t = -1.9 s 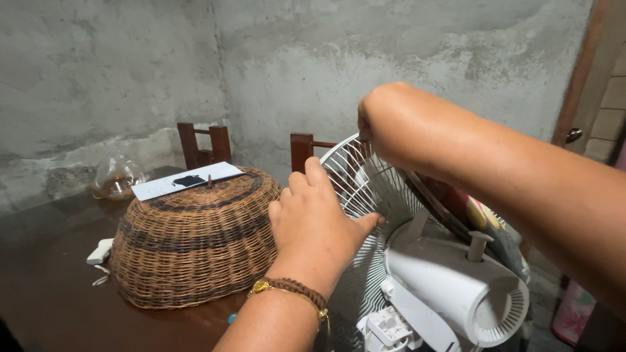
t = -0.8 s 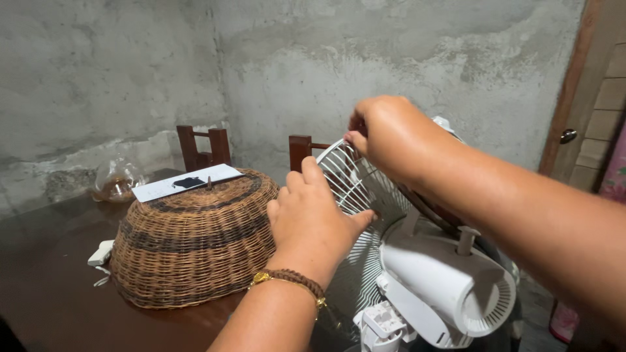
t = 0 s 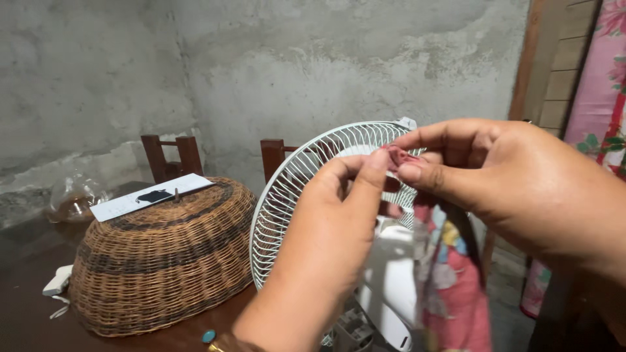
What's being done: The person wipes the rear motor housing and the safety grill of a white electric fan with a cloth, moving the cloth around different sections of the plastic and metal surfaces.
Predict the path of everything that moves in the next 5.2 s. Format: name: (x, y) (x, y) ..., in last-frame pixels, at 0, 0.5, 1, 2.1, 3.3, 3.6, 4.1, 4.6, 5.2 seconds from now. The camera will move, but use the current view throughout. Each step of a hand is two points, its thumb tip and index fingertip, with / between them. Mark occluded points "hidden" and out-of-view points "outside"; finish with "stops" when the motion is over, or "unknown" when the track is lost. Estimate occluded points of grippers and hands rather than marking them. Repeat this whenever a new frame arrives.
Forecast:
pink and gray patterned cloth: (450, 269) (412, 249) (369, 274) (400, 253) (386, 257) (391, 264) (377, 273) (377, 272) (395, 267)
white electric fan: (372, 235) (372, 235) (372, 235) (372, 235) (352, 239) (352, 237) (351, 234) (352, 231) (359, 233)
left hand: (384, 157)/(398, 172) (360, 163)/(376, 180) (331, 171)/(346, 196) (323, 159)/(289, 125) (317, 182)/(292, 158) (328, 181)/(294, 162) (324, 183)/(293, 155) (327, 185)/(291, 155) (334, 193)/(294, 156)
right hand: (409, 170)/(398, 157) (406, 122)/(367, 148) (359, 178)/(344, 188) (330, 135)/(334, 129) (312, 148)/(314, 142) (327, 158)/(333, 161) (313, 157)/(319, 152) (321, 160)/(318, 155) (360, 169)/(348, 164)

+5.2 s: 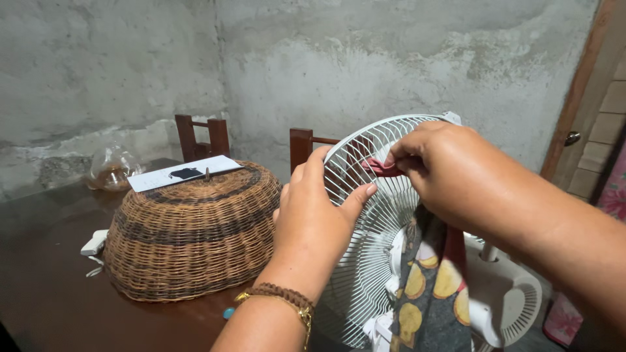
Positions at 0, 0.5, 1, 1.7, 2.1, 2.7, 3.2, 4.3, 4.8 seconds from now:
pink and gray patterned cloth: (432, 274) (405, 254) (424, 275) (421, 248) (425, 243) (432, 251) (422, 254) (412, 255) (410, 255)
left hand: (373, 191)/(334, 149) (366, 193)/(332, 148) (372, 190)/(325, 149) (370, 191)/(323, 149) (361, 163)/(317, 121) (371, 138)/(363, 140) (377, 187)/(331, 138) stops
right hand: (402, 168)/(389, 162) (355, 134)/(353, 127) (392, 166)/(387, 162) (371, 125)/(379, 114) (379, 107)/(379, 112) (394, 125)/(388, 130) (382, 140)/(392, 130) (370, 127)/(373, 120) (370, 125)/(374, 117)

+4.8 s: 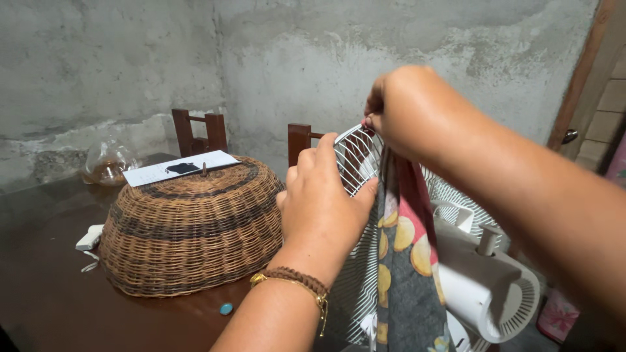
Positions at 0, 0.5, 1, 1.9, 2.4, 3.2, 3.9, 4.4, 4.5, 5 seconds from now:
pink and gray patterned cloth: (409, 249) (409, 251) (409, 258) (406, 268) (435, 246) (433, 278) (419, 270) (424, 279) (431, 293) (419, 329)
left hand: (375, 186)/(331, 133) (376, 189)/(331, 133) (380, 188)/(331, 132) (379, 188)/(330, 134) (378, 170)/(327, 125) (364, 214)/(302, 154) (365, 219)/(307, 161) (368, 216)/(315, 164) (356, 204)/(317, 173) (342, 208)/(316, 198)
right hand: (370, 119)/(374, 111) (373, 123)/(375, 111) (389, 126)/(389, 114) (385, 145)/(405, 126) (433, 112)/(447, 97) (389, 153)/(396, 149) (378, 143)/(383, 137) (383, 150)/(395, 148) (402, 178)/(408, 177) (429, 250)/(417, 230)

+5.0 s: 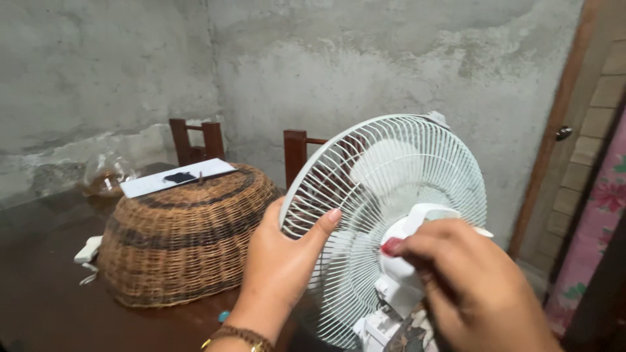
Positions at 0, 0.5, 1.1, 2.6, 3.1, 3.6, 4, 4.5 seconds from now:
pink and gray patterned cloth: (413, 332) (454, 314) (446, 326) (437, 313) (427, 329) (421, 330) (437, 345) (444, 306)
white electric fan: (396, 233) (382, 233) (386, 236) (396, 240) (398, 240) (395, 234) (398, 233) (408, 234)
left hand: (336, 214)/(312, 204) (349, 213)/(295, 212) (354, 216)/(299, 208) (356, 219)/(299, 182) (356, 220)/(308, 172) (353, 218)/(307, 169) (352, 219)/(304, 170) (402, 200)/(390, 194)
right hand: (422, 253)/(408, 234) (411, 189)/(413, 179) (390, 201)/(390, 192) (393, 200)/(389, 194) (390, 216)/(389, 208) (384, 203)/(381, 192) (396, 244)/(393, 240) (415, 212)/(404, 207)

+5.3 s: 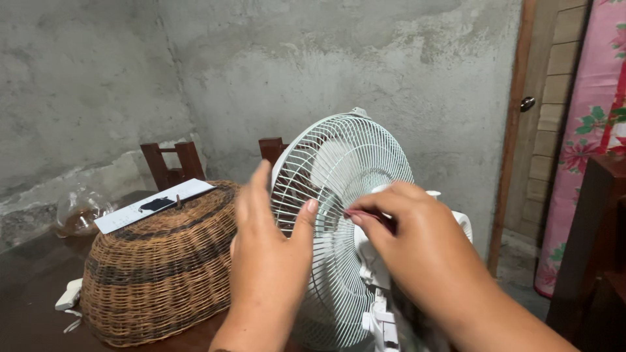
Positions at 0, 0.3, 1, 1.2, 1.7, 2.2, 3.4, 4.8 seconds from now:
pink and gray patterned cloth: (416, 318) (395, 327) (389, 326) (383, 330) (391, 326) (398, 323) (386, 325) (390, 330)
right hand: (358, 219)/(355, 213) (322, 211)/(324, 195) (329, 202)/(326, 193) (328, 219)/(324, 204) (345, 222)/(343, 213) (361, 237)/(359, 232) (348, 232)/(346, 227) (357, 238)/(354, 230)

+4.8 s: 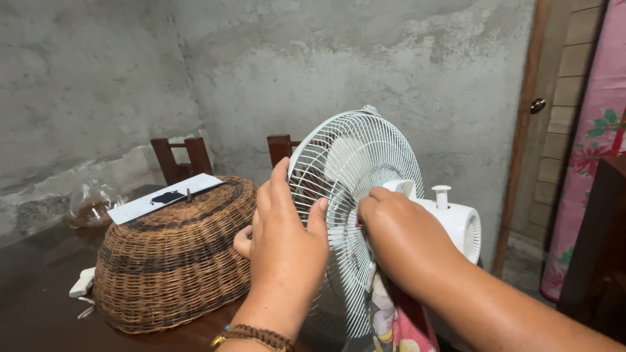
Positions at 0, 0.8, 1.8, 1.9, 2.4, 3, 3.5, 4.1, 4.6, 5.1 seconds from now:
pink and gray patterned cloth: (399, 318) (424, 307) (404, 335) (399, 329) (397, 322) (391, 318) (404, 293) (427, 301) (429, 318) (429, 298)
left hand: (324, 204)/(281, 157) (354, 192)/(350, 193) (318, 187)/(287, 161) (317, 186)/(287, 163) (282, 184)/(290, 165) (280, 187)/(286, 166) (364, 217)/(351, 215) (373, 217)/(363, 210) (361, 227)/(351, 236) (310, 197)/(289, 168)
right hand: (368, 228)/(365, 221) (366, 207)/(364, 202) (351, 229)/(350, 223) (346, 221)/(345, 215) (353, 220)/(350, 211) (357, 234)/(354, 222) (374, 200)/(367, 197) (371, 205)/(365, 206) (367, 237)/(360, 226) (381, 190)/(372, 198)

